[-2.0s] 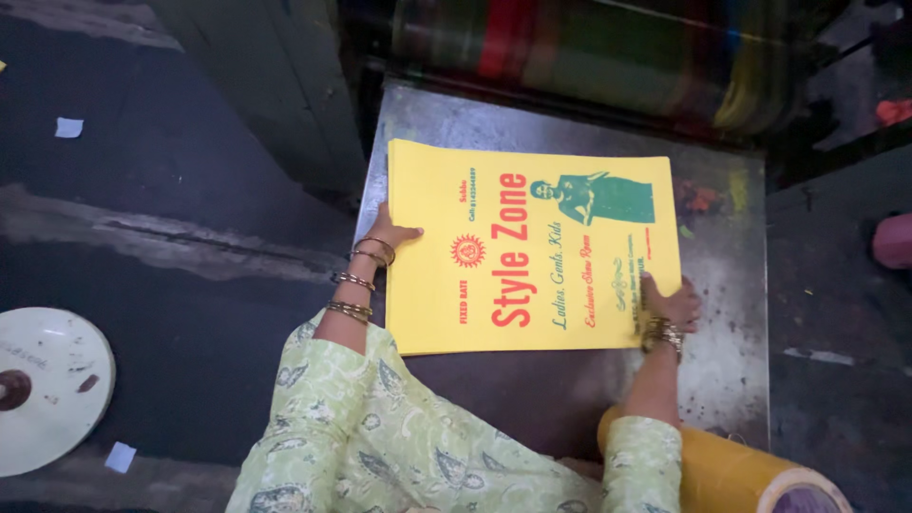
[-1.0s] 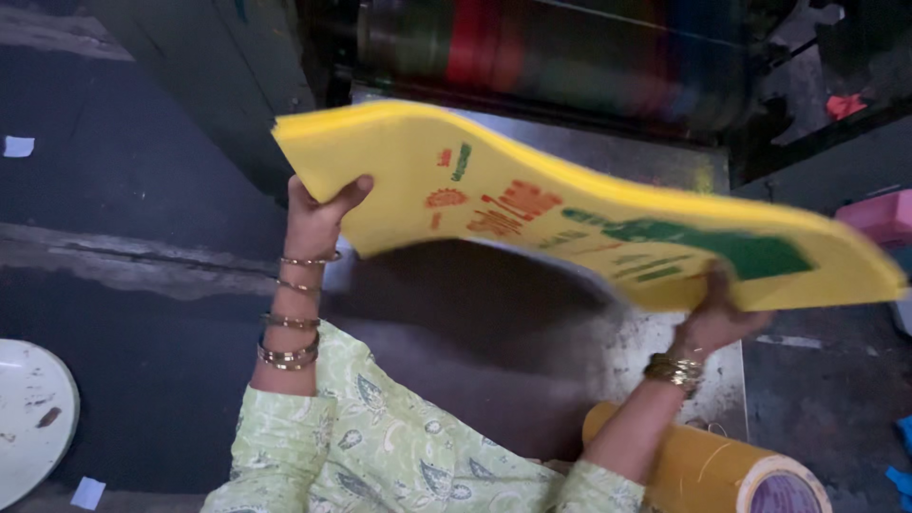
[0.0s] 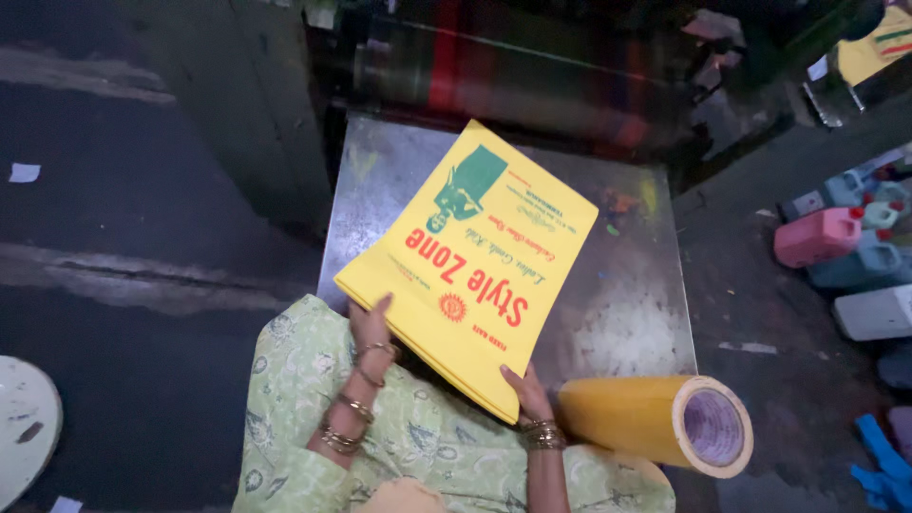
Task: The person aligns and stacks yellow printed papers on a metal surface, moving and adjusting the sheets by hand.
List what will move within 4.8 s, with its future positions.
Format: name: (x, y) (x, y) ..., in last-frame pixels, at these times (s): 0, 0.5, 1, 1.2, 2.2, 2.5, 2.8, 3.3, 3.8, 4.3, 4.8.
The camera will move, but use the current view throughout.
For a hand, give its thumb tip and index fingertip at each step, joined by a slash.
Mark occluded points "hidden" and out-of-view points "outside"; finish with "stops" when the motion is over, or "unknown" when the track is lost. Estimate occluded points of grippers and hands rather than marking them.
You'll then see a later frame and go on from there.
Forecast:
stack of yellow printed sheets: (477, 264) (483, 276) (533, 224) (590, 179) (525, 241) (514, 266) (549, 252) (519, 252) (498, 268) (506, 263) (524, 256)
left hand: (386, 293)/(366, 284) (404, 293)/(381, 293) (434, 305)/(431, 281) (437, 289)/(431, 269) (491, 176)/(466, 140) (480, 334)/(469, 333) (494, 351)/(477, 366) (468, 284)/(457, 288) (427, 289)/(412, 273) (440, 258)/(435, 229) (463, 234)/(446, 214)
right hand: (506, 362)/(505, 352) (524, 363)/(532, 349) (541, 344)/(565, 320) (564, 327)/(604, 317) (568, 281)/(586, 276) (567, 296)/(579, 296) (567, 300)/(568, 306) (574, 334)/(563, 327) (476, 363)/(498, 355) (508, 382)/(511, 373) (501, 373)/(519, 368)

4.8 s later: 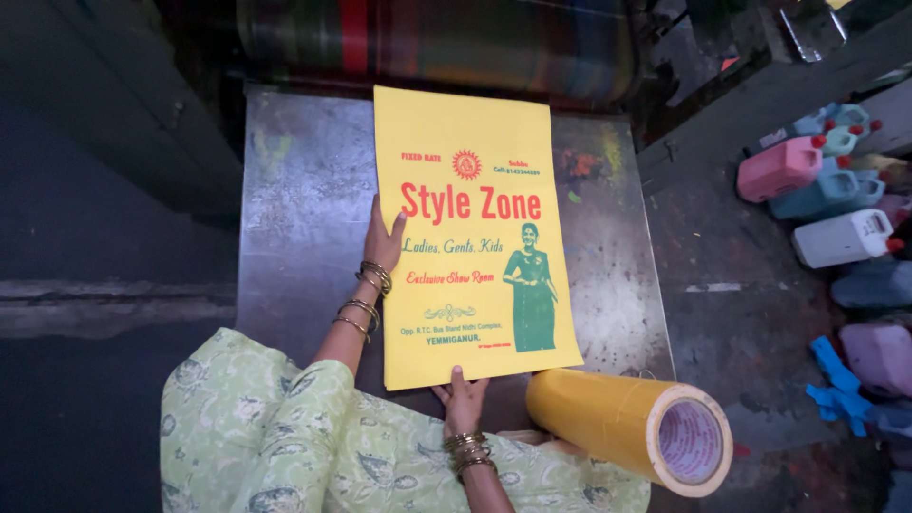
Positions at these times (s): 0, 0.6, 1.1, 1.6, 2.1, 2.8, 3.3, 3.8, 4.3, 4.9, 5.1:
left hand: (401, 216)/(379, 194) (409, 291)/(368, 263) (394, 347)/(388, 303) (377, 348)/(352, 302) (373, 348)/(365, 302) (374, 345)/(362, 292) (374, 340)/(365, 288) (378, 318)/(367, 295) (375, 305)/(369, 301) (386, 319)/(359, 289) (390, 317)/(362, 291)
right hand: (458, 369)/(480, 357) (451, 362)/(479, 351) (446, 367)/(463, 355) (406, 392)/(406, 398) (412, 396)/(440, 356) (413, 394)/(440, 355) (412, 394)/(439, 355) (433, 381)/(434, 367) (474, 357)/(476, 376) (459, 375)/(452, 361) (412, 402)/(432, 364)

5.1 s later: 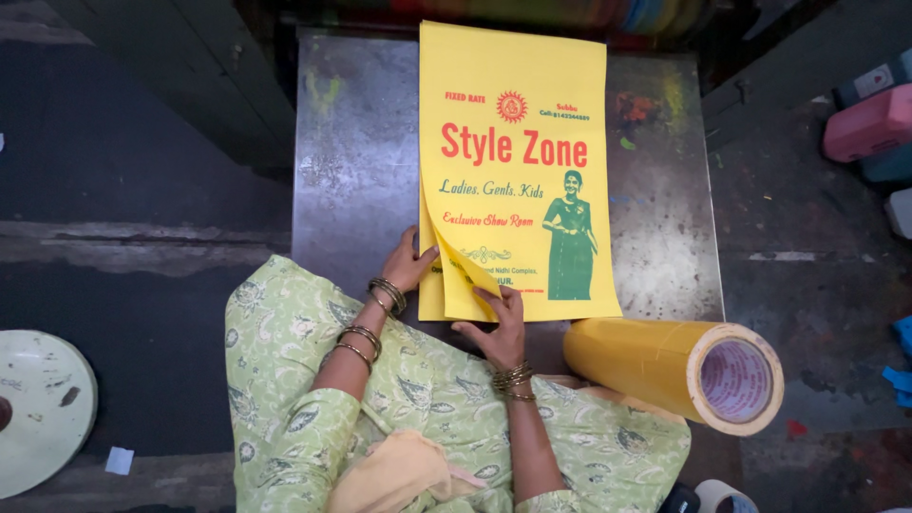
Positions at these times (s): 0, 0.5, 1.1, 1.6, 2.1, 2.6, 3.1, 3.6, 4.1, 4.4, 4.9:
left hand: (439, 250)/(414, 225) (436, 251)/(417, 226) (440, 257)/(405, 218) (442, 256)/(409, 221) (433, 253)/(420, 231) (433, 224)/(443, 222) (432, 235)/(413, 224) (432, 244)/(416, 233) (430, 241)/(418, 231) (438, 242)/(438, 237) (460, 265)/(461, 243)
right hand: (459, 325)/(479, 291) (500, 299)/(507, 310) (506, 300)/(499, 293) (500, 294)/(509, 311) (521, 297)/(538, 293) (460, 323)/(483, 289) (520, 294)/(519, 300) (519, 298)/(534, 295) (514, 301)/(508, 293) (511, 300)/(504, 289) (474, 312)/(491, 290)

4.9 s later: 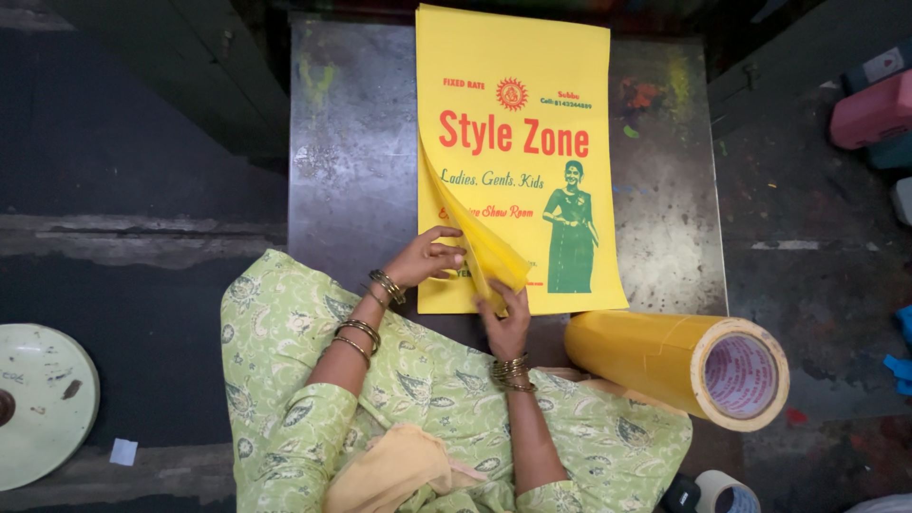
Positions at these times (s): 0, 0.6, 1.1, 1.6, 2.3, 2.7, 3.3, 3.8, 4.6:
left hand: (459, 257)/(459, 234) (435, 240)/(419, 225) (432, 236)/(426, 229) (456, 248)/(456, 245) (440, 243)/(422, 219) (436, 236)/(424, 229) (440, 237)/(426, 231) (438, 232)/(427, 230) (454, 224)/(459, 227)
right hand: (473, 305)/(491, 282) (515, 286)/(511, 298) (511, 285)/(507, 290) (467, 306)/(488, 282) (507, 287)/(505, 294) (506, 287)/(505, 282) (503, 287)/(503, 289) stops

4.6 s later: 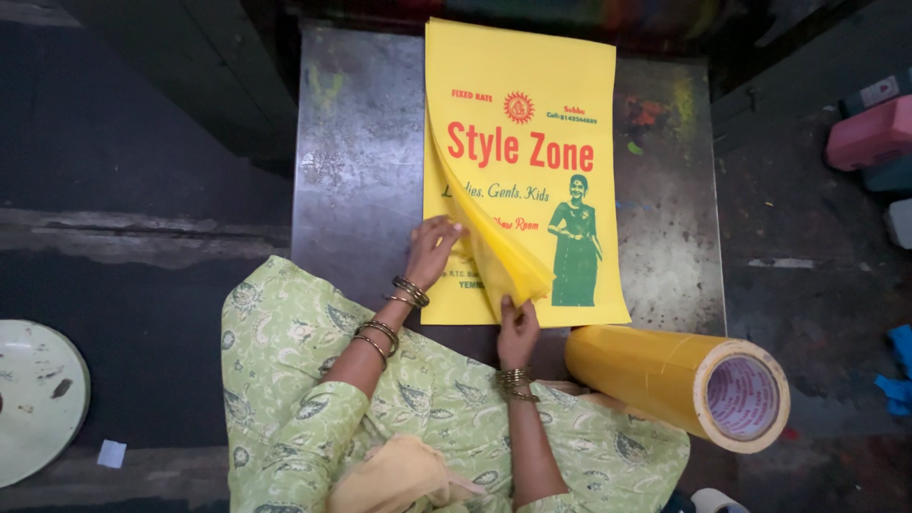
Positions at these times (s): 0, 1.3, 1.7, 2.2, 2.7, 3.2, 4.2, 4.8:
stack of yellow printed sheets: (523, 171) (524, 174) (486, 175) (461, 215) (454, 185) (430, 184) (50, 296) (97, 50)
yellow printed sheet: hidden hidden hidden hidden hidden hidden (508, 40) (512, 120)
left hand: (459, 233)/(463, 237) (447, 256)/(434, 241) (401, 238)/(386, 222) (372, 217)/(366, 195) (375, 212)/(351, 225) (336, 201)/(332, 192) outside (168, 155)/(171, 153)
right hand: (506, 301)/(508, 301) (473, 324)/(513, 290) (521, 323)/(507, 287) (545, 343)/(523, 308) (489, 214)/(498, 186) (517, 289)/(519, 282) (486, 262)/(490, 247) (482, 249)/(499, 216)

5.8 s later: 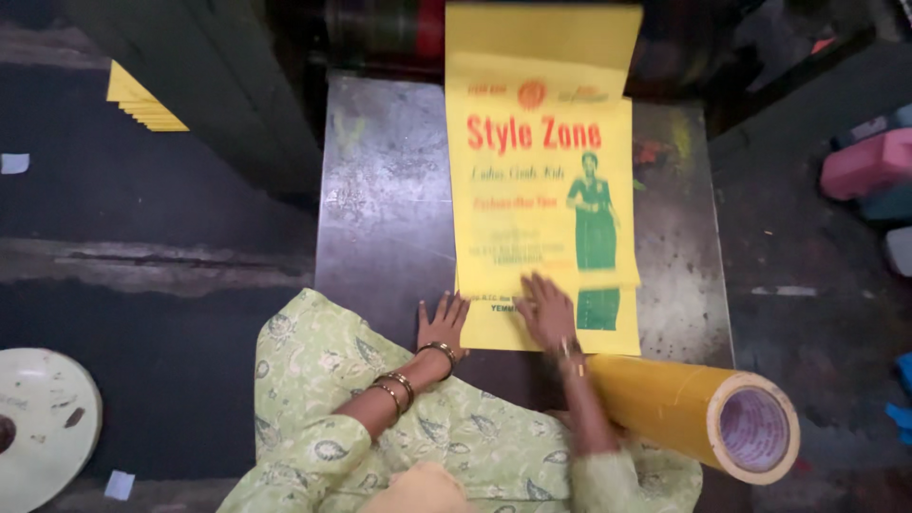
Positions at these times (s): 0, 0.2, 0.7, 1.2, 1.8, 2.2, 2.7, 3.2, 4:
yellow printed sheet: (542, 154) (545, 210) hidden hidden hidden hidden hidden hidden hidden
yellow printed sheet: hidden hidden (539, 125) (543, 205) hidden hidden hidden hidden hidden
yellow printed sheet: hidden hidden hidden hidden (545, 143) (542, 213) hidden hidden hidden
yellow printed sheet: hidden hidden hidden hidden hidden hidden (543, 123) (540, 205) hidden
left hand: (469, 349)/(468, 296) (469, 357)/(465, 304) (457, 304)/(452, 284) (455, 245)/(452, 246) (445, 249)/(444, 244) (452, 247)/(448, 239) (451, 239)/(449, 248) (447, 233)/(447, 249) (438, 224)/(445, 251)
right hand: (515, 301)/(525, 276) (524, 349)/(529, 328) (499, 242)/(513, 216) (523, 318)/(524, 301) (499, 252)/(511, 226) (503, 337)/(518, 308) (501, 253)/(522, 224) (521, 341)/(527, 321) (499, 286)/(507, 264)

